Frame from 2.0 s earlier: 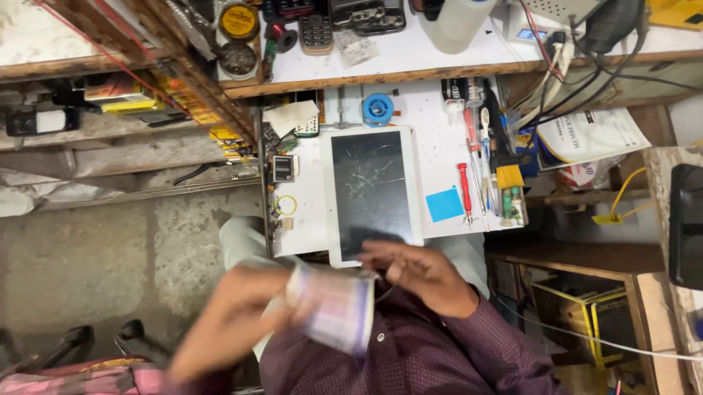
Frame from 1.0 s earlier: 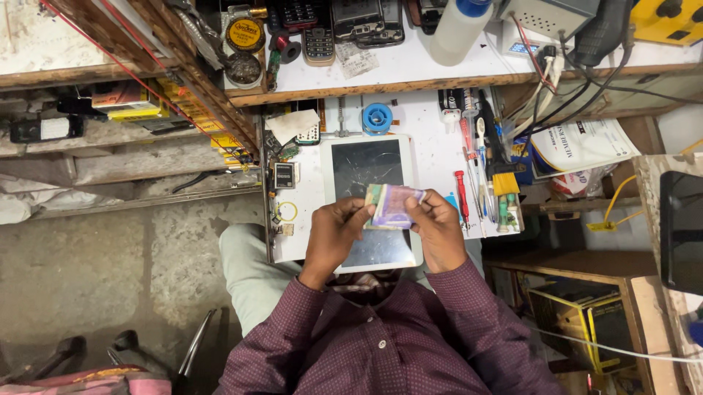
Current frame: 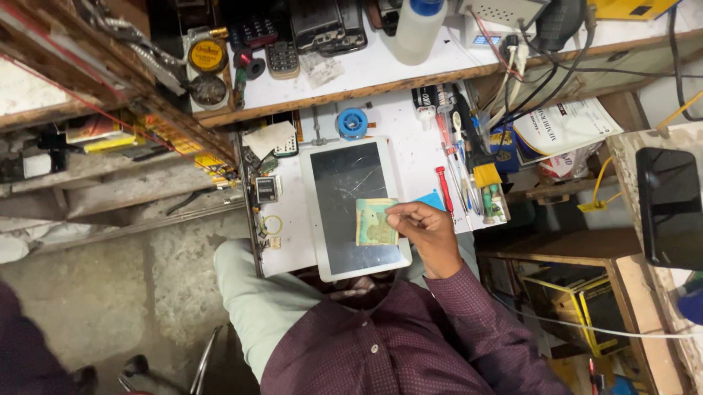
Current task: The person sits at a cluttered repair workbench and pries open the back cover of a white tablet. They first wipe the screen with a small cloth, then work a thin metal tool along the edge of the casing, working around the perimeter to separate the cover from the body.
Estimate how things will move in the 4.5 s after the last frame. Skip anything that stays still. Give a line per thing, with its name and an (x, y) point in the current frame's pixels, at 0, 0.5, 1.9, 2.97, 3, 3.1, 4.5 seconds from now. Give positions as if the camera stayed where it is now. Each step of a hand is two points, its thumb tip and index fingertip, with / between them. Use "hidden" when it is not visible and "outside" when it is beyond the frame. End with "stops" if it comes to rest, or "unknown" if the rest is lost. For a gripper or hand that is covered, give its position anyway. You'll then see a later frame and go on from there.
white tablet: (353, 207) (353, 207) (353, 207) (378, 215) (372, 219) (359, 213) (344, 201)
left hand: (77, 197)/(70, 197) (72, 193)/(47, 168) (327, 242)/(316, 224) (376, 238)/(356, 198) (374, 235)/(361, 197) (364, 230)/(369, 193) (308, 213)/(346, 199)
right hand: (391, 220)/(390, 213) (397, 216)/(401, 192) (408, 248)/(409, 224) (418, 286)/(419, 246) (413, 288)/(412, 248) (402, 284)/(400, 246) (372, 274)/(363, 257)

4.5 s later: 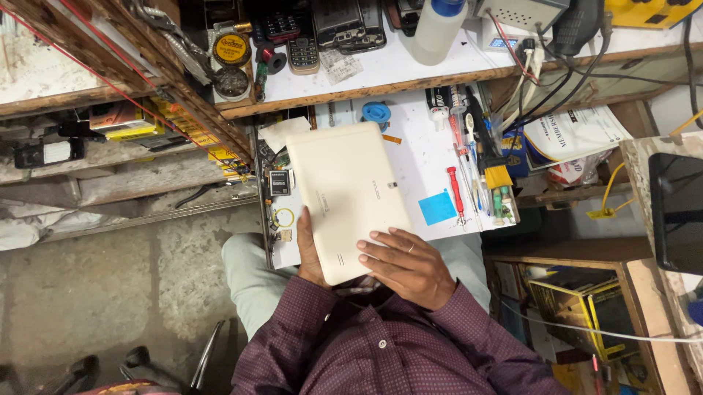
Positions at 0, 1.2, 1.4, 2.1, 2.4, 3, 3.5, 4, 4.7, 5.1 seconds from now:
white tablet: (349, 201) (371, 221) (358, 231) (365, 190) (372, 181) (374, 178) (353, 185) (353, 172) (358, 169) (358, 169)
left hand: (310, 212)/(347, 200) (303, 212)/(362, 201) (324, 211)/(369, 201) (319, 198)/(372, 186) (339, 199)/(390, 195) (350, 197)/(397, 199) (313, 194)/(341, 156) (375, 176)/(312, 126) (378, 173)/(321, 125) (380, 173)/(322, 127)
right hand: (371, 275)/(363, 257) (378, 178)/(366, 162) (354, 186)/(339, 178) (355, 232)/(349, 203) (361, 256)/(360, 220) (361, 262)/(369, 207) (396, 242)/(385, 217) (387, 233)/(387, 207) (415, 238)/(404, 215) (421, 241)/(405, 217)

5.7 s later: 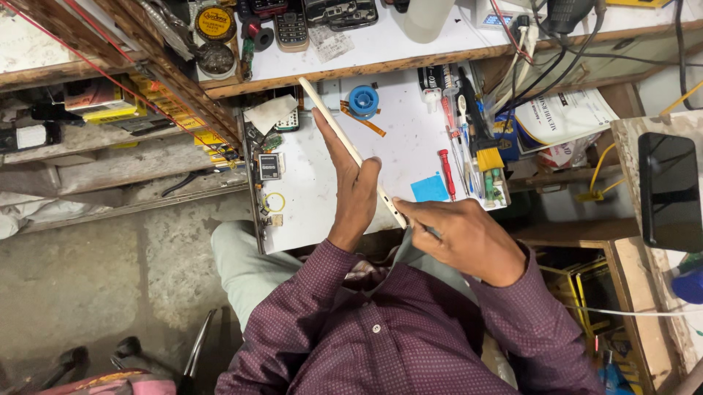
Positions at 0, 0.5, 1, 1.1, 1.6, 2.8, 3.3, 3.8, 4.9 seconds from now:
white tablet: (353, 154) (350, 156) (344, 163) (336, 172) (322, 191) (343, 186) (340, 184) (341, 182) (355, 166)
narrow white plastic cover strip: hidden hidden (432, 203) (428, 197) (425, 157) (401, 157) stops
left hand: (375, 162)/(315, 112) (372, 165)/(311, 114) (363, 175)/(297, 122) (349, 183)/(286, 130) (299, 195)/(280, 174) (311, 192)/(301, 171) (308, 193)/(299, 172) (314, 189)/(304, 169) (343, 182)/(318, 165)
right hand: (415, 230)/(398, 198) (410, 239)/(405, 214) (451, 181)/(453, 164) (457, 166)/(461, 156) (477, 155)/(483, 148) (409, 207)/(401, 193) (406, 222)/(400, 195) (410, 235)/(405, 202) (413, 243)/(421, 197)

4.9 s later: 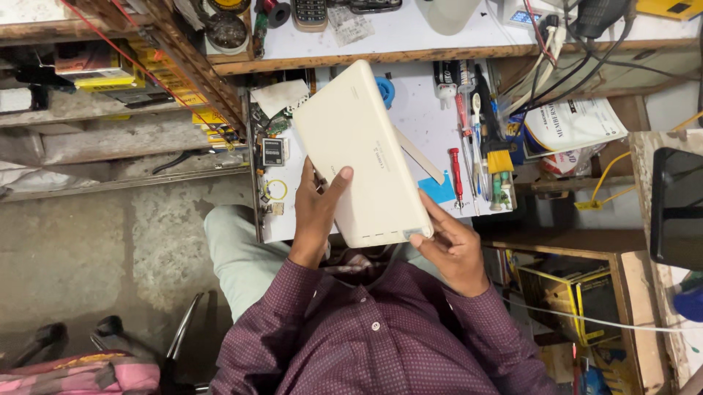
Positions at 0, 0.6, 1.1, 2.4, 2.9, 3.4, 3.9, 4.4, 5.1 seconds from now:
white tablet: (360, 156) (367, 199) (401, 194) (362, 161) (356, 165) (363, 167) (364, 166) (365, 167) (384, 181)
left hand: (348, 171)/(321, 152) (333, 193)/(320, 167) (358, 198)/(348, 172) (375, 177)/(316, 135) (371, 169)/(289, 121) (380, 161)/(289, 97) (378, 161)/(289, 92) (381, 161)/(287, 89) (332, 218)/(304, 217)
right hand: (414, 239)/(425, 193) (412, 237)/(410, 208) (448, 227)/(443, 196) (396, 216)/(393, 171) (400, 209)/(397, 176) (393, 212)/(395, 177) (437, 237)/(426, 211) (422, 236)/(426, 205) (449, 140)/(449, 121)

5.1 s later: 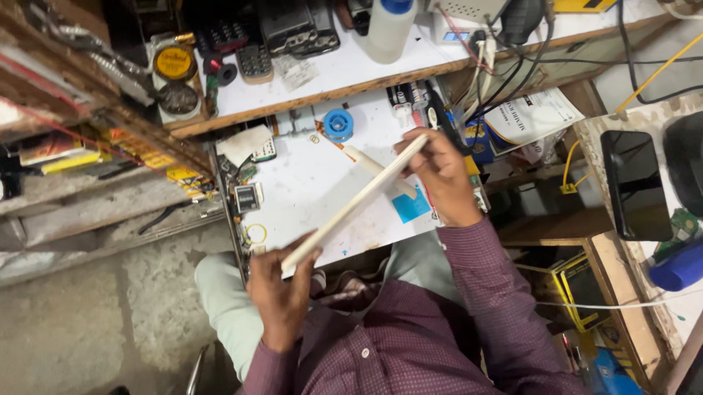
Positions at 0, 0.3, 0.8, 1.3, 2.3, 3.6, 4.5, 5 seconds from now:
white tablet: (356, 205) (342, 221) (353, 218) (355, 219) (335, 255) (346, 271) stops
thin metal pry tool: (439, 185) (439, 185) (439, 185) (439, 185) (439, 185) (439, 185) (443, 194) (445, 218)
left hand: (313, 250)/(284, 254) (308, 274)/(285, 279) (332, 268)/(323, 250) (337, 267)/(328, 255) (316, 200)/(291, 173) (350, 199)/(324, 202) stops
right hand: (410, 156)/(407, 138) (398, 163)/(382, 144) (402, 163)/(389, 150) (388, 177)/(382, 146) (384, 264)/(376, 254) (450, 222)/(456, 214) (454, 225)/(457, 220) (450, 249)/(447, 247)

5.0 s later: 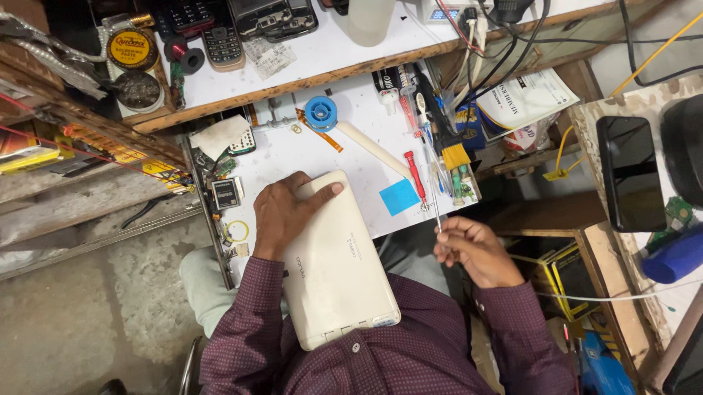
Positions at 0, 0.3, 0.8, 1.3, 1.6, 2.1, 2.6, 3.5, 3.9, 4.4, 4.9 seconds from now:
white tablet: (335, 261) (329, 236) (314, 186) (339, 180) (349, 177) (348, 175) (350, 175) (345, 174) (333, 177) stops
thin metal pry tool: (436, 206) (462, 228) (428, 267) (450, 258) (458, 252) (479, 219) (473, 230) (467, 167) (465, 176) (462, 181) (462, 196)
left hand: (339, 188)/(312, 194) (309, 166)/(297, 172) (257, 112)/(265, 129) (266, 128)/(274, 126) (335, 154)/(271, 103) (366, 172)/(311, 115) (371, 173)/(316, 116) (367, 174)/(294, 107) (394, 211)/(324, 142) (388, 204)/(297, 157) (393, 199)/(303, 154)
right hand: (442, 236)/(439, 235) (420, 249)/(424, 246) (378, 240)/(375, 216) (408, 221)/(403, 199) (410, 219)/(409, 194) (425, 198)/(417, 186) (414, 203)/(409, 192) (424, 173)/(412, 173) (417, 180)/(407, 177) (412, 188)/(401, 185) (406, 194)/(397, 187)

